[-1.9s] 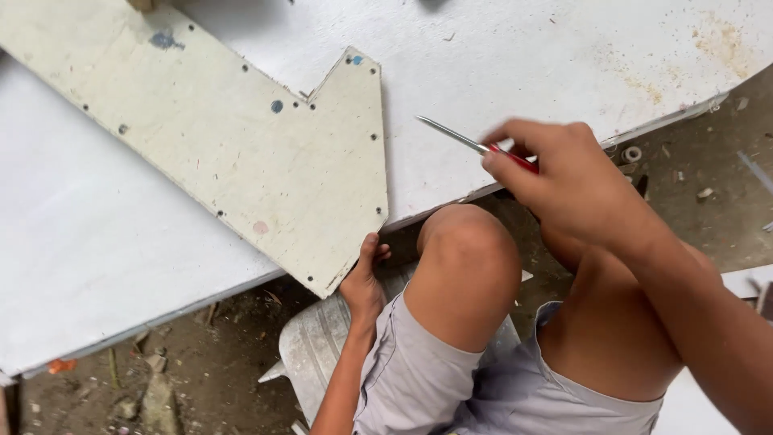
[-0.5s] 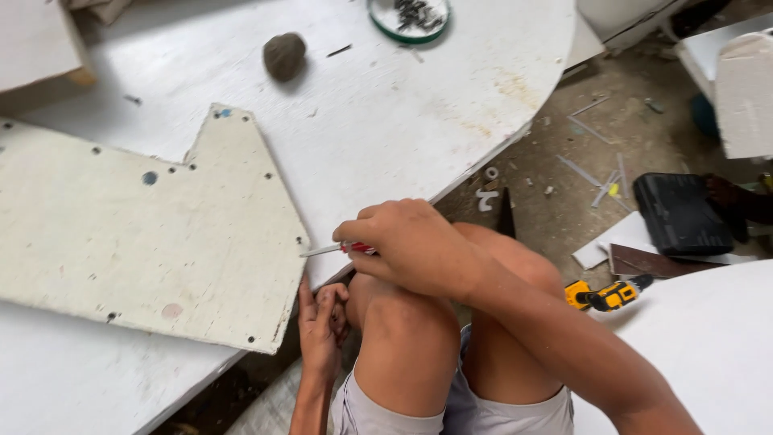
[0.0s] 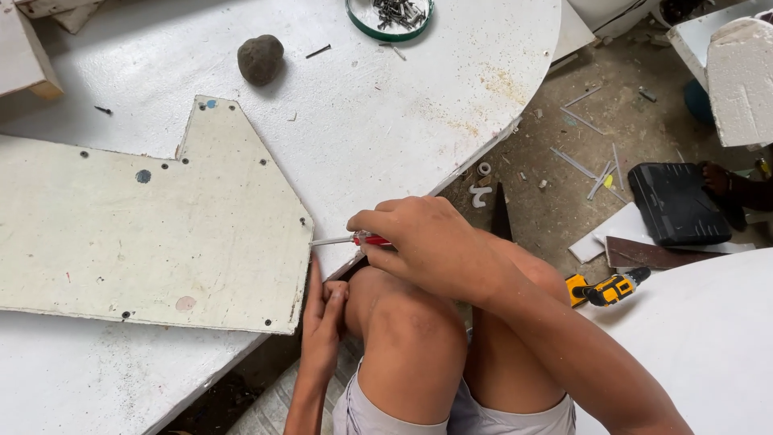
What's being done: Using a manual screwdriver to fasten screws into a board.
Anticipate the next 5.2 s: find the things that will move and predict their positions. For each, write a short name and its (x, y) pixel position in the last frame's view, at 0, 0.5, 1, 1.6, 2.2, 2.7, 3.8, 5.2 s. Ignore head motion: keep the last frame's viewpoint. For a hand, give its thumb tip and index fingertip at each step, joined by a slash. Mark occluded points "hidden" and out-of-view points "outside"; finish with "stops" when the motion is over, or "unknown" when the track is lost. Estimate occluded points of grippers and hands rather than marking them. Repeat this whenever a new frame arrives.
red-handled screwdriver: (360, 238) (351, 228) (327, 215) (323, 215) (312, 201) (292, 187) (295, 188) (318, 182)
cream-painted wooden board: (66, 224) (50, 227) stops
left hand: (338, 290)/(316, 255) (288, 267)/(272, 244) (296, 241)/(289, 224) (298, 226)/(299, 220) (296, 223)/(298, 216) (298, 214)/(300, 214) (298, 217)/(303, 209) (302, 224)/(301, 205)
right hand: (365, 245)/(358, 237) (362, 244)/(354, 228) (341, 230)/(328, 215) (335, 224)/(323, 216) (312, 208)/(317, 196) (290, 173)/(285, 158) (281, 172)/(305, 152) (318, 149)/(370, 158)

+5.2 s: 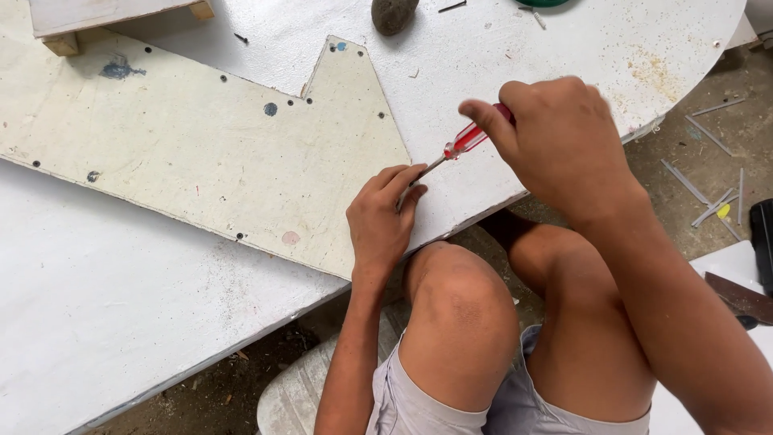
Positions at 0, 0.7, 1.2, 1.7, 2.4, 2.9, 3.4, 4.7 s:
red-handled screwdriver: (457, 146) (431, 154) (425, 156) (425, 159) (437, 153) (421, 155) (424, 157) (430, 151)
left hand: (417, 187)/(422, 167) (409, 186)/(415, 170) (411, 187)/(414, 170) (411, 184)/(414, 169) (412, 184)/(413, 170) (410, 185)/(414, 172) (377, 180)/(384, 159) (409, 185)/(417, 167)
right hand: (469, 110)/(520, 130) (438, 155)/(468, 133) (445, 151)/(475, 139) (456, 152)/(461, 132) (445, 115)/(515, 149) (453, 140)/(441, 113) (466, 150)/(451, 125) (435, 123)/(478, 122)

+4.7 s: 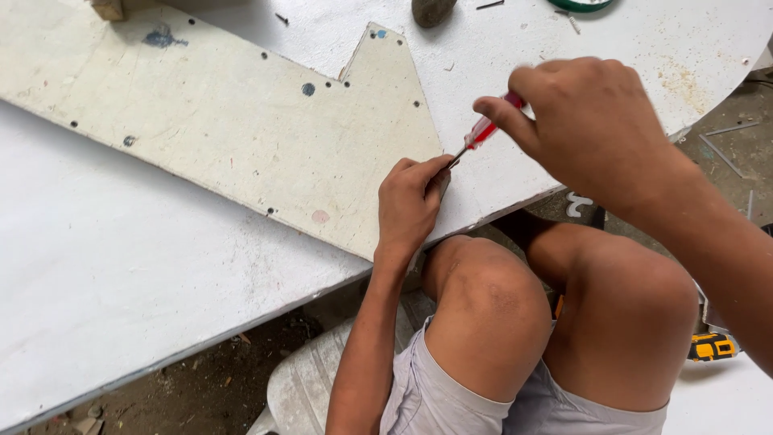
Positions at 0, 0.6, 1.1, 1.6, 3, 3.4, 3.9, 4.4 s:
red-handled screwdriver: (477, 137) (484, 137) (495, 92) (495, 81) (473, 96) (493, 105) (492, 99) (480, 101)
left hand: (444, 173)/(453, 155) (389, 287)/(377, 247) (363, 235)/(366, 212) (290, 227)/(294, 188) (457, 146)/(465, 137) (455, 147)/(468, 142) (455, 147)/(465, 148) (452, 144)/(464, 148)
right hand: (486, 109)/(528, 111) (506, 105)/(515, 95) (524, 67)/(530, 60) (521, 50)/(516, 50) (485, 99)/(529, 114) (524, 95)/(502, 74) (515, 86)/(503, 63) (494, 80)/(520, 57)

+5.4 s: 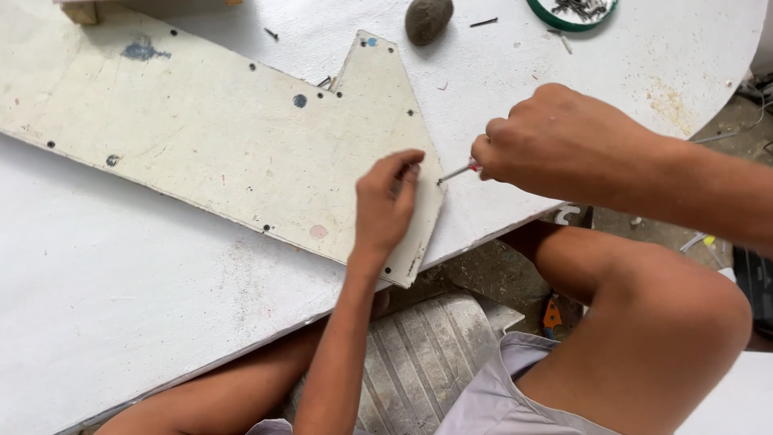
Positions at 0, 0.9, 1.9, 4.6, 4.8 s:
red-handled screwdriver: (471, 167) (478, 166) (493, 173) (520, 171) (526, 172)
small dark screw: (438, 182) (435, 182) (446, 187) (457, 190) (465, 189)
left hand: (416, 176)/(424, 158) (422, 213)/(416, 173) (425, 220)/(420, 172) (430, 217)/(420, 169) (422, 210)/(414, 170)
right hand: (500, 153)/(520, 163) (503, 164)/(488, 165) (496, 179)/(506, 180) (512, 179)/(526, 185) (523, 179)/(530, 178)

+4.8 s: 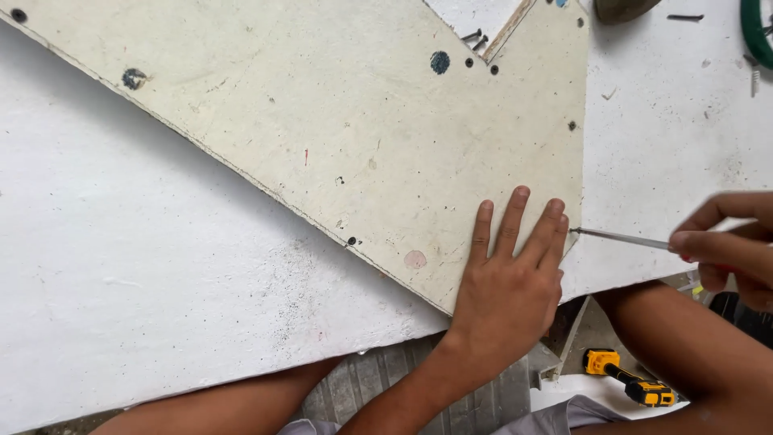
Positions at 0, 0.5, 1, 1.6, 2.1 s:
red-handled screwdriver: (676, 248) (682, 251) (671, 239) (663, 250) (653, 253)
right hand: (672, 256)/(677, 255) (669, 236)/(665, 258) (658, 242)/(666, 258) (669, 243)/(661, 258) (654, 255)/(656, 269)

